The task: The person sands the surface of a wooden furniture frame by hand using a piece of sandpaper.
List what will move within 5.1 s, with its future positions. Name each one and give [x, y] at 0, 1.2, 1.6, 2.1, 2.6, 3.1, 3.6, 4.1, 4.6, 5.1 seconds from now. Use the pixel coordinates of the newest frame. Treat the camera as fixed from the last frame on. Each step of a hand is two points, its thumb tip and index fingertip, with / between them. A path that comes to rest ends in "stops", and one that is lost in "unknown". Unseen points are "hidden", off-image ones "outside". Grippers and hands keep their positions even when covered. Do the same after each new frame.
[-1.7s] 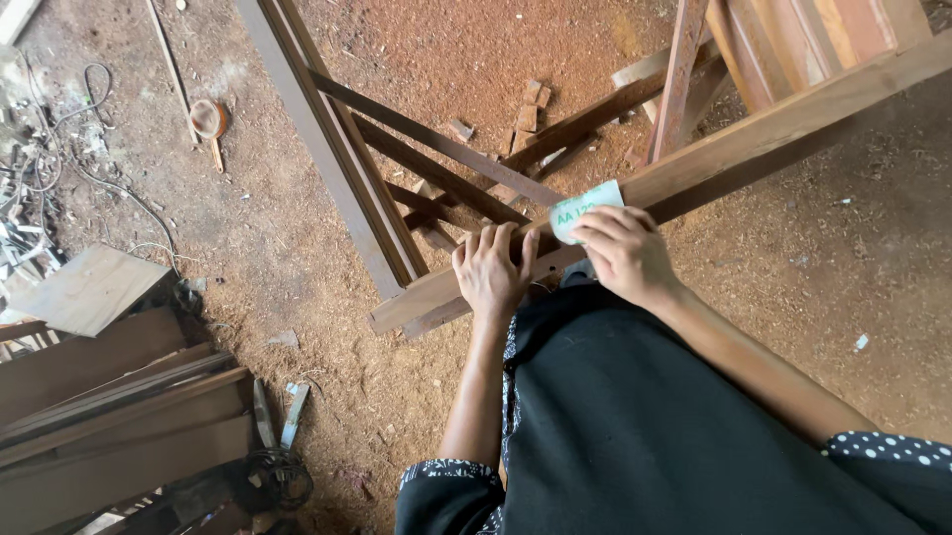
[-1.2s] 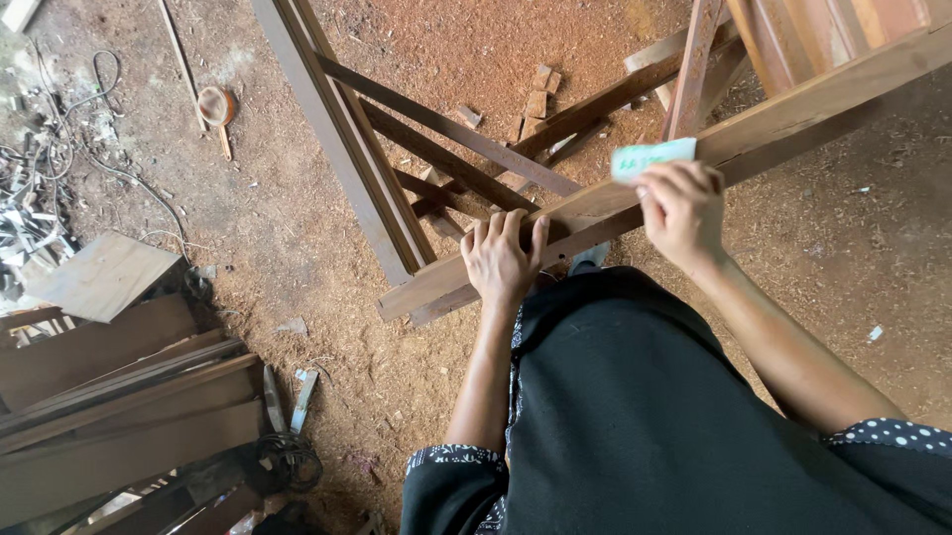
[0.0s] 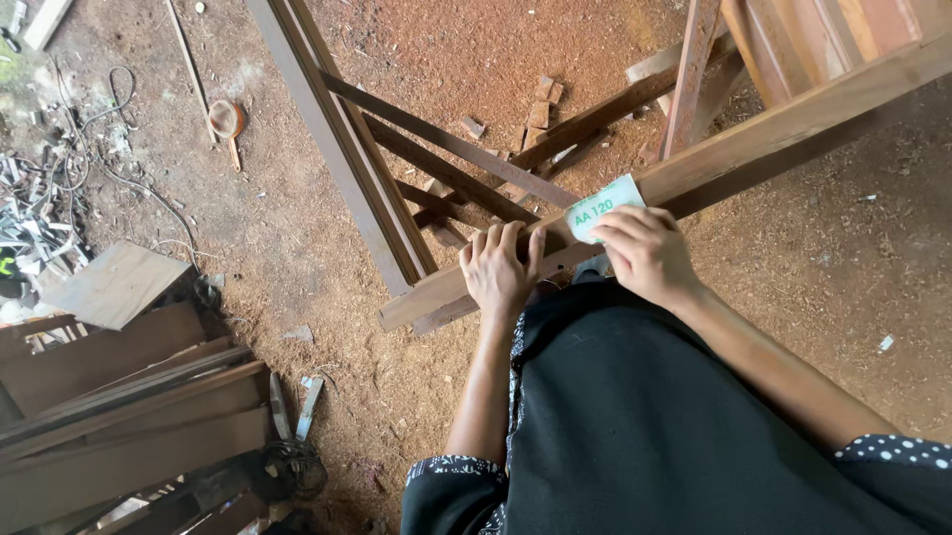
pale green sandpaper marked AA 120: [605, 208] [686, 165] [656, 174] [590, 205] [546, 237] [568, 230] [641, 183] [669, 162] [629, 197] [671, 159]
left hand: [540, 228]/[519, 226] [538, 227]/[518, 224] [557, 238]/[516, 222] [558, 250]/[515, 218] [471, 244]/[471, 239] [473, 241]/[473, 235] [539, 246]/[524, 215] [550, 204]/[533, 201] [580, 220]/[539, 213] [577, 218]/[535, 221]
right hand: [607, 234]/[601, 236] [670, 200]/[665, 195] [642, 204]/[637, 200] [599, 237]/[591, 227] [549, 270]/[540, 263] [570, 262]/[560, 256] [635, 213]/[625, 208] [663, 193]/[654, 188] [631, 223]/[623, 217] [653, 193]/[652, 188]

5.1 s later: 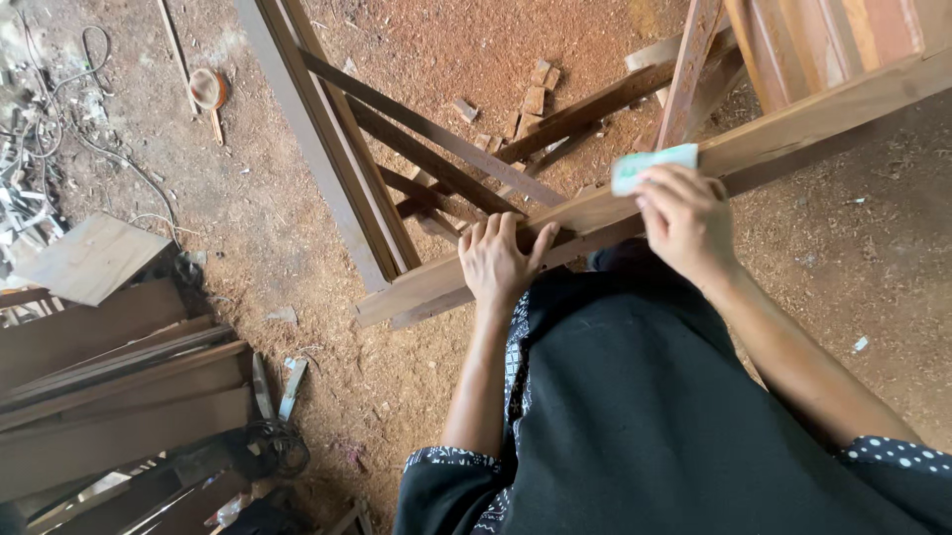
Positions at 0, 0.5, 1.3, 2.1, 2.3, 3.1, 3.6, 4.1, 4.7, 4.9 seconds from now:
pale green sandpaper marked AA 120: [654, 169] [630, 166] [607, 198] [662, 160] [609, 208] [659, 150] [591, 208] [685, 146] [698, 144] [712, 135]
left hand: [556, 225]/[514, 225] [538, 209]/[519, 223] [540, 209]/[522, 219] [554, 220]/[517, 218] [553, 219]/[520, 214] [551, 205]/[545, 206] [546, 207]/[544, 206] [567, 196]/[558, 190] [608, 163]/[594, 167] [618, 163]/[603, 172]
right hand: [634, 203]/[634, 198] [625, 194]/[618, 192] [606, 229]/[601, 222] [647, 198]/[643, 197] [615, 231]/[608, 230] [643, 190]/[633, 196] [598, 235]/[590, 239] [669, 183]/[658, 185] [700, 176]/[693, 173] [707, 173]/[701, 168]

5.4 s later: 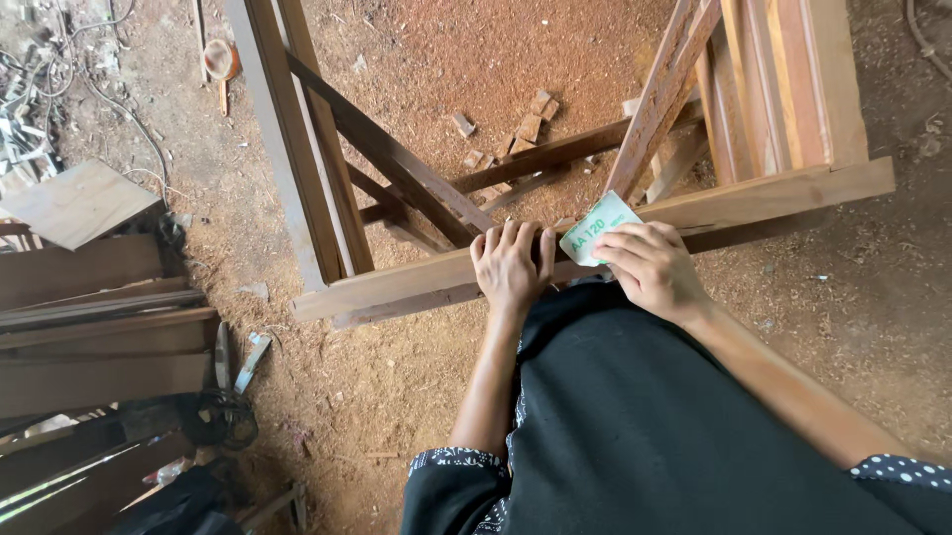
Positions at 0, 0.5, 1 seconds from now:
pale green sandpaper marked AA 120: [599, 229] [602, 226] [623, 203]
right hand: [608, 261]/[596, 254] [609, 248]/[602, 247] [621, 243]/[613, 239]

